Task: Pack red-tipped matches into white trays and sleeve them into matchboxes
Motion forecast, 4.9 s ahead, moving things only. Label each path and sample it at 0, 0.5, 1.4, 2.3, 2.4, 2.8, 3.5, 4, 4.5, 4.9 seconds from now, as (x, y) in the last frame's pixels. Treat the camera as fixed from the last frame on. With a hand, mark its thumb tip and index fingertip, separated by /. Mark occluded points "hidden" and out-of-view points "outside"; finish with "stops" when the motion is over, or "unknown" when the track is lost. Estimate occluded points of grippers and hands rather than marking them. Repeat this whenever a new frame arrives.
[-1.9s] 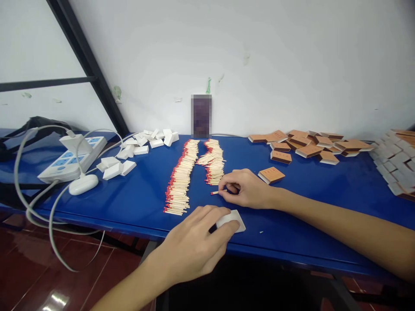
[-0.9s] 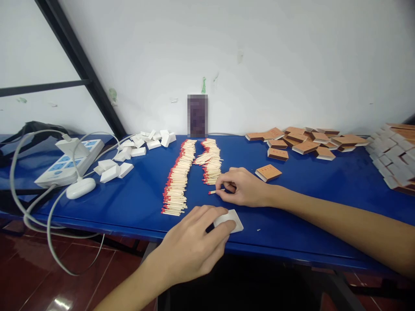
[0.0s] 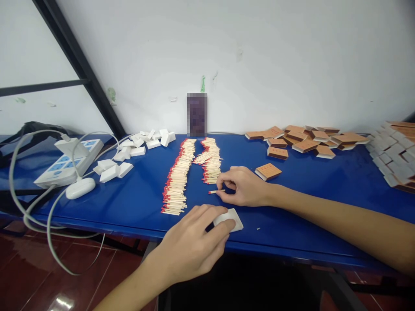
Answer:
red-tipped match: hidden hidden (212, 183) (212, 183) (212, 183) (214, 186) (217, 189) stops
right hand: (218, 192)/(222, 193) (220, 183)/(220, 185) (219, 183)/(215, 188) (216, 182)/(214, 186) (216, 182)/(214, 186) (219, 186)/(218, 188) (220, 185)/(220, 190) (220, 180)/(215, 183) (219, 182)/(217, 186) (218, 183)/(218, 188)

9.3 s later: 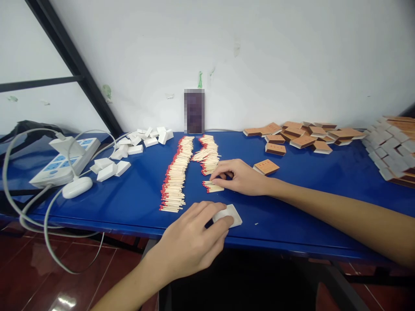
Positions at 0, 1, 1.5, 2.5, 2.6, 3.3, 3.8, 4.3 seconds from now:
small bunch of red-tipped matches: (213, 186) (214, 188) (216, 190) (218, 195) stops
right hand: (213, 180)/(212, 184) (215, 182)/(212, 184) (213, 195)/(217, 187) (216, 174)/(216, 177) (215, 175)/(216, 177) (215, 178)/(211, 177) (214, 178)/(211, 179) (219, 176)/(212, 177)

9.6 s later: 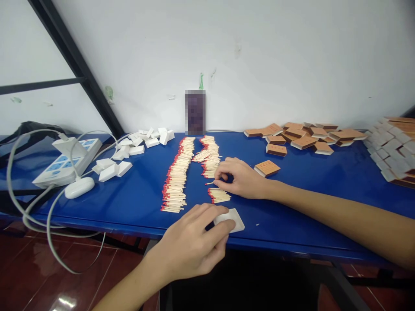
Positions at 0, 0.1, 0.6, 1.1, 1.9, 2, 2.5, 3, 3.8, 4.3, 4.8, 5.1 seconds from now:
right hand: (216, 180)/(220, 184) (217, 180)/(221, 183) (218, 177)/(218, 180) (219, 183)/(219, 186) (217, 177)/(217, 181) (218, 180)/(218, 184) (216, 175)/(214, 178) (216, 175)/(216, 179) (218, 173)/(213, 177) (218, 174)/(212, 178) (216, 174)/(214, 179) (219, 178)/(217, 182)

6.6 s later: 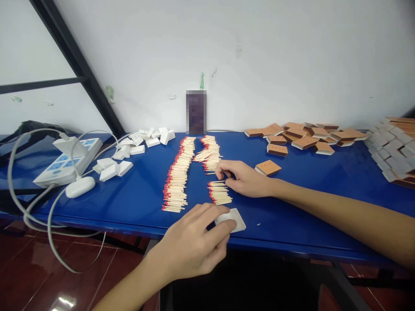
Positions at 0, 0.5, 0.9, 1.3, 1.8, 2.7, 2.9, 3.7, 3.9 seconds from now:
right hand: (231, 180)/(223, 181) (227, 181)/(215, 185) (224, 172)/(215, 174) (220, 173)/(213, 175) (218, 173)/(216, 177) (217, 171)/(215, 172) (217, 171)/(215, 173) (219, 172)/(217, 176) (220, 172)/(217, 176)

